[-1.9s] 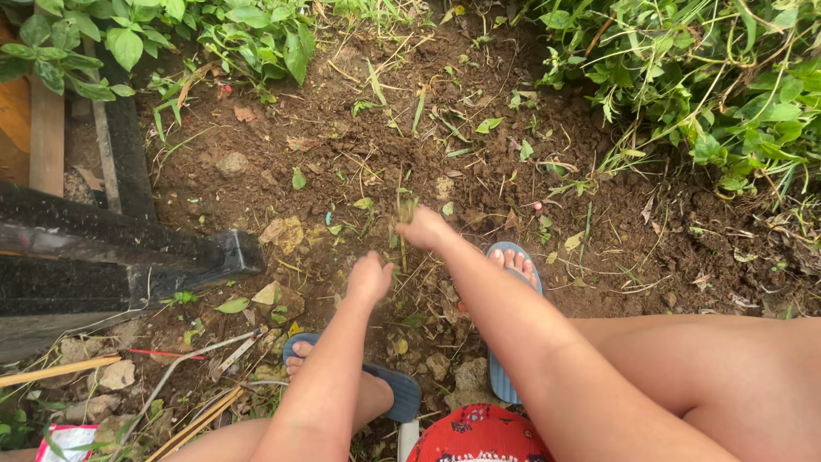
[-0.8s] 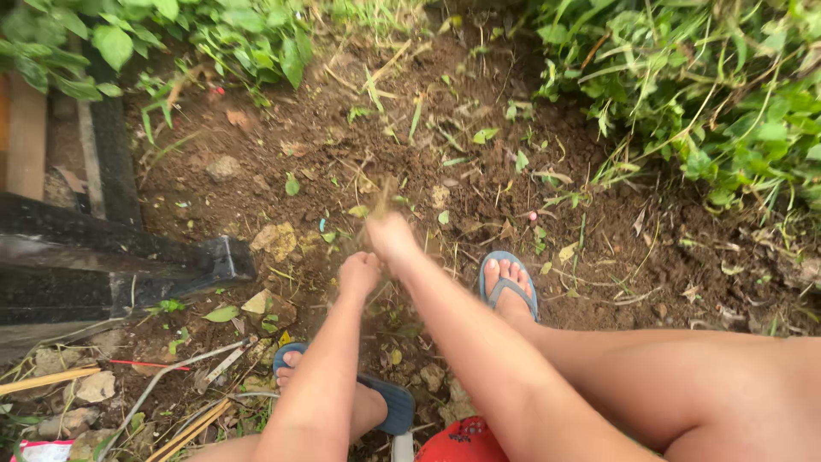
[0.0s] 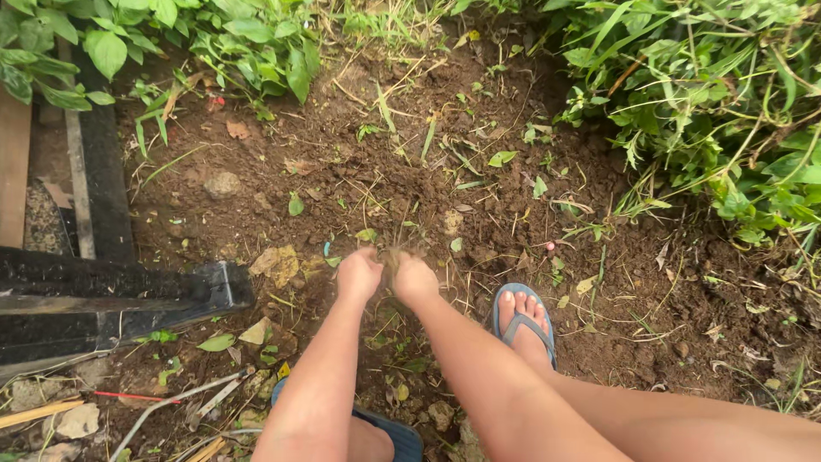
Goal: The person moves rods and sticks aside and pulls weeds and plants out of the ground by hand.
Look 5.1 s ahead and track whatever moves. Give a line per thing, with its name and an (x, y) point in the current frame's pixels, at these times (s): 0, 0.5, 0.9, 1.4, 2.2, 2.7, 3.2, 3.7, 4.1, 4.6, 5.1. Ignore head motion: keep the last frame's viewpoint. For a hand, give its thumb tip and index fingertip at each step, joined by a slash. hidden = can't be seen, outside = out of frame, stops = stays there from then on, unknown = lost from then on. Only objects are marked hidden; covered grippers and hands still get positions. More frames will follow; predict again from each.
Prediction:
bunch of dry grass and twigs: (396, 257) (395, 233) (388, 241) (377, 228) (442, 174) (448, 172) (432, 180) (418, 185) (418, 186) (413, 168) (430, 132)
long green grass blade: (385, 109) (385, 109) (385, 109) (385, 109) (371, 110) (399, 102) (392, 154) (349, 152) (369, 138) (383, 129) (382, 206)
left hand: (380, 266)/(371, 251) (341, 262)/(336, 261) (359, 274)/(361, 266) (343, 241)/(342, 243) (388, 153)/(373, 143) (403, 152)/(400, 148) (393, 190)/(391, 191) (386, 190)/(387, 189) (395, 181)/(396, 183) (399, 180)/(399, 179) (355, 197)/(352, 167)
right hand: (393, 266)/(399, 257) (391, 248)/(394, 241) (382, 256)/(392, 242) (373, 238)/(373, 234) (424, 176)/(421, 177) (431, 177)/(424, 178) (416, 184)/(409, 190) (415, 189)/(412, 179) (407, 182)/(399, 189) (404, 180)/(406, 184) (426, 131)/(419, 144)

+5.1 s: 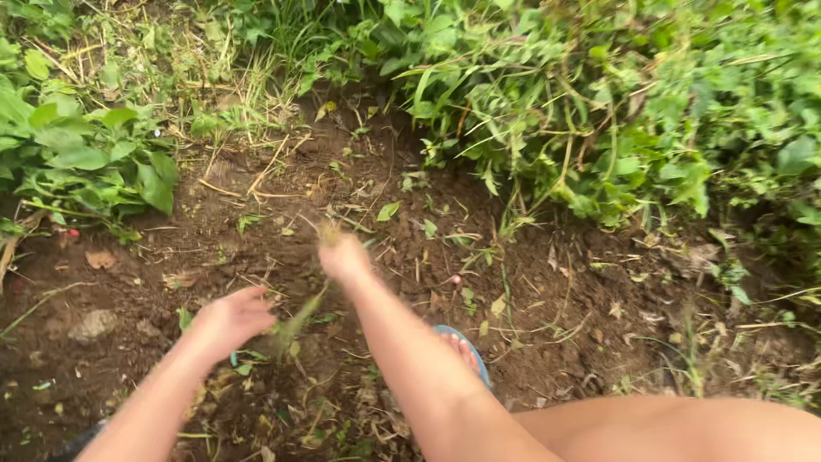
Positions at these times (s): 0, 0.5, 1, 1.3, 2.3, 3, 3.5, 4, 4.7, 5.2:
left hand: (271, 320)/(265, 289) outside/(155, 429) unknown
right hand: (324, 235)/(325, 246) (324, 35)/outside (308, 128)/(324, 97) (274, 109)/(292, 86) (222, 203)/(197, 126) (223, 211)/(191, 130) (210, 193)/(181, 97) (211, 207)/(176, 117) (232, 218)/(192, 144) (214, 228)/(188, 171)

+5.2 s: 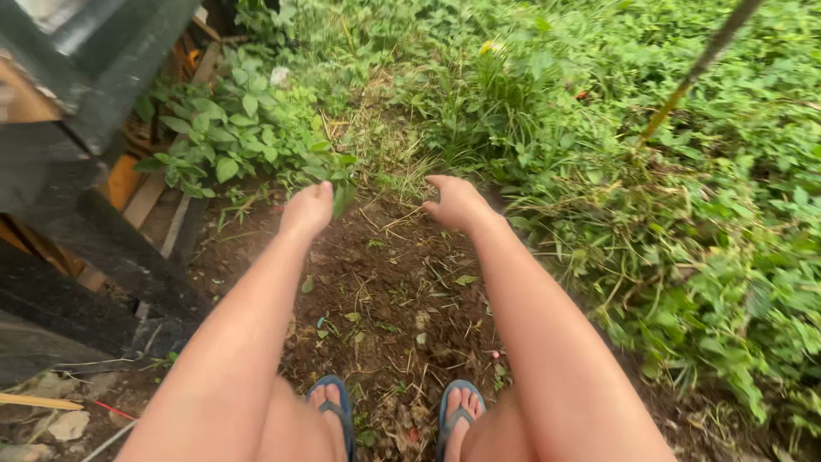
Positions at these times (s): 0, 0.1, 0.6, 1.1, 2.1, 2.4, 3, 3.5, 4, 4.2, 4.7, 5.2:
leafy green weed clump: hidden hidden (327, 149) (327, 149) (316, 163) (317, 171) (314, 176) (325, 170) (318, 151) (324, 139) (333, 120) (313, 130)
left hand: (324, 179)/(317, 184) (314, 184)/(303, 188) (323, 239)/(305, 236) (336, 228)/(330, 235) (336, 218)/(326, 213) (336, 213)/(327, 213) (330, 223)/(329, 224) (333, 222)/(333, 223) (319, 193)/(319, 199) (323, 171)/(325, 178) (325, 146)/(315, 146) (310, 154)/(296, 155)
right hand: (425, 207)/(428, 174) (419, 202)/(421, 175) (386, 217)/(388, 204) (375, 223)/(376, 227) (355, 202)/(342, 200) (343, 208)/(349, 204) (332, 210)/(333, 211) (341, 203)/(342, 204) (326, 179)/(327, 188) (332, 164)/(332, 175) (319, 159)/(321, 156) (328, 161)/(331, 166)

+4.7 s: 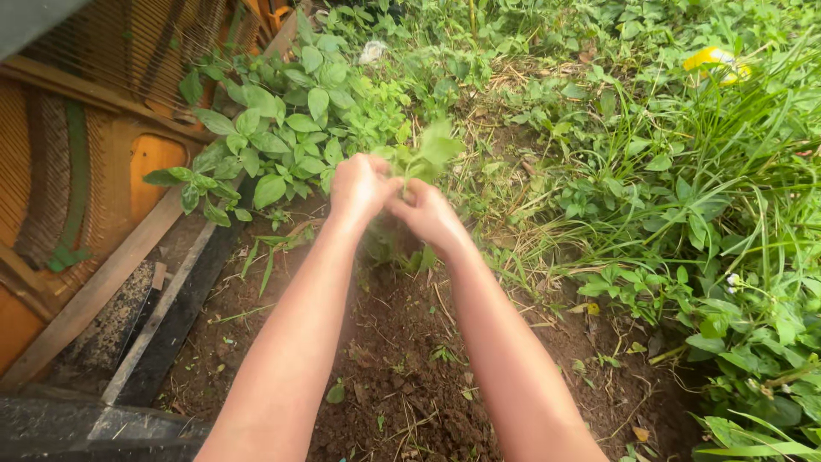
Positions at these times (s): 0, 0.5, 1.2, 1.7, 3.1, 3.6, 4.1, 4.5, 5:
leafy green weed clump: (421, 157) (380, 162) (390, 170) outside hidden hidden hidden hidden hidden
tall broad-leaved weed: hidden hidden hidden (384, 196) (405, 210) (402, 221) stops
left hand: (400, 182)/(385, 177) (376, 183)/(356, 177) (372, 216)/(373, 206) (366, 220)/(361, 207) (364, 258)/(365, 258) (374, 259)/(374, 260) (486, 282)/(465, 275) (502, 324)/(485, 318) (380, 284)/(360, 297)
right hand: (384, 206)/(390, 195) (400, 201)/(404, 206) (394, 205)/(393, 205) (484, 45)/(500, 15) (402, 267)/(404, 269) (430, 194)/(437, 196) (642, 318)/(680, 306) outside (487, 345)/(487, 328)

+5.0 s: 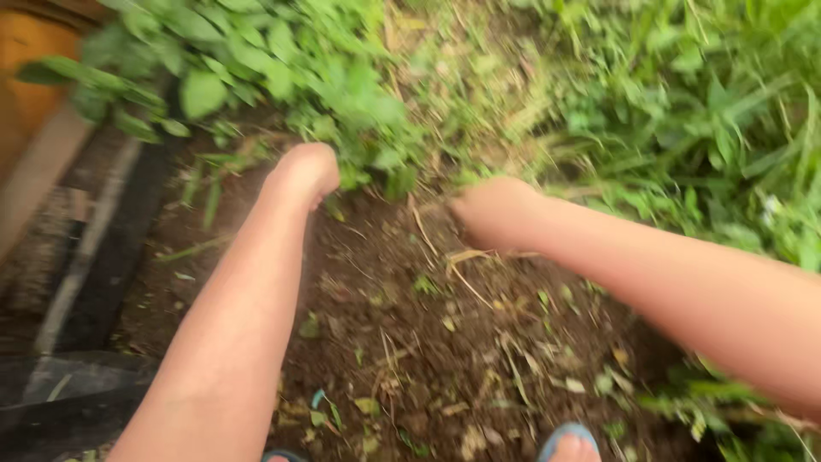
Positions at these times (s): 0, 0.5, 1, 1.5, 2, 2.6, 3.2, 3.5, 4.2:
tall broad-leaved weed: (366, 115) (342, 93) (294, 96) (350, 52) outside outside (277, 41) outside hidden
small leafy weed: hidden (301, 138) (300, 158) (300, 159) outside (294, 74) (300, 86) outside hidden
left hand: (344, 181)/(322, 198) (309, 173)/(299, 153) (310, 177)/(311, 172) (306, 176)/(301, 174) (270, 15)/(254, 21) (278, 95)/(271, 98) (308, 160)/(325, 155) (321, 63)/(322, 43) (317, 110)/(305, 99)
right hand: (471, 233)/(469, 216) (326, 174)/(344, 139) (323, 159)/(322, 156) (368, 117)/(367, 118) (400, 28)/(399, 63) (376, 1)/(380, 36) (294, 122)/(316, 126) outside (377, 99)/(381, 95)

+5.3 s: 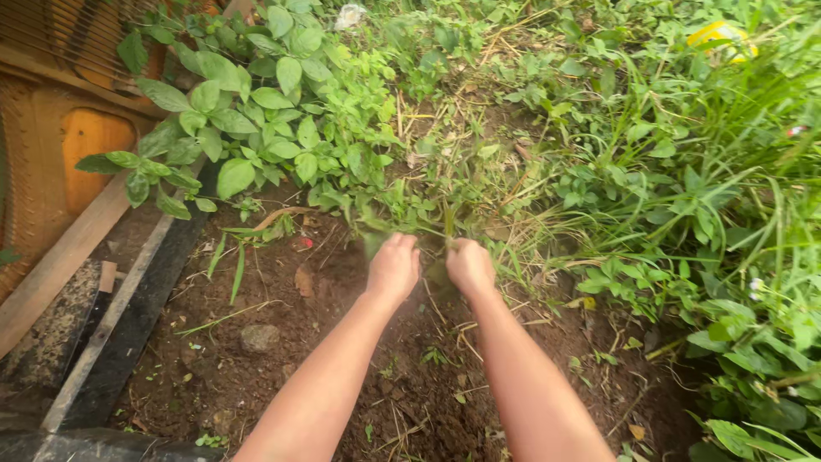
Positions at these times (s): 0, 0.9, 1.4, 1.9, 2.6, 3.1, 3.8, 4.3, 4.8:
weed sprig with pale broad leaves: (417, 244) (395, 251) (417, 216) (498, 120) hidden hidden hidden hidden hidden
thin dry plant stem: hidden (376, 143) (385, 86) hidden hidden hidden hidden hidden hidden
left hand: (416, 252)/(413, 241) (338, 177)/(353, 183) (356, 129)/(375, 129) (400, 218)/(392, 202) (412, 263)/(419, 243) (417, 263)/(429, 242) (455, 252)/(441, 262) (456, 262)/(447, 274) (409, 207)/(404, 215)
right hand: (450, 251)/(450, 249) (369, 247)/(368, 245) (389, 206)/(391, 200) (439, 192)/(445, 182) (450, 264)/(450, 267) (456, 262)/(456, 262) (453, 254)/(455, 265) (455, 279)/(458, 290) (447, 222)/(447, 232)

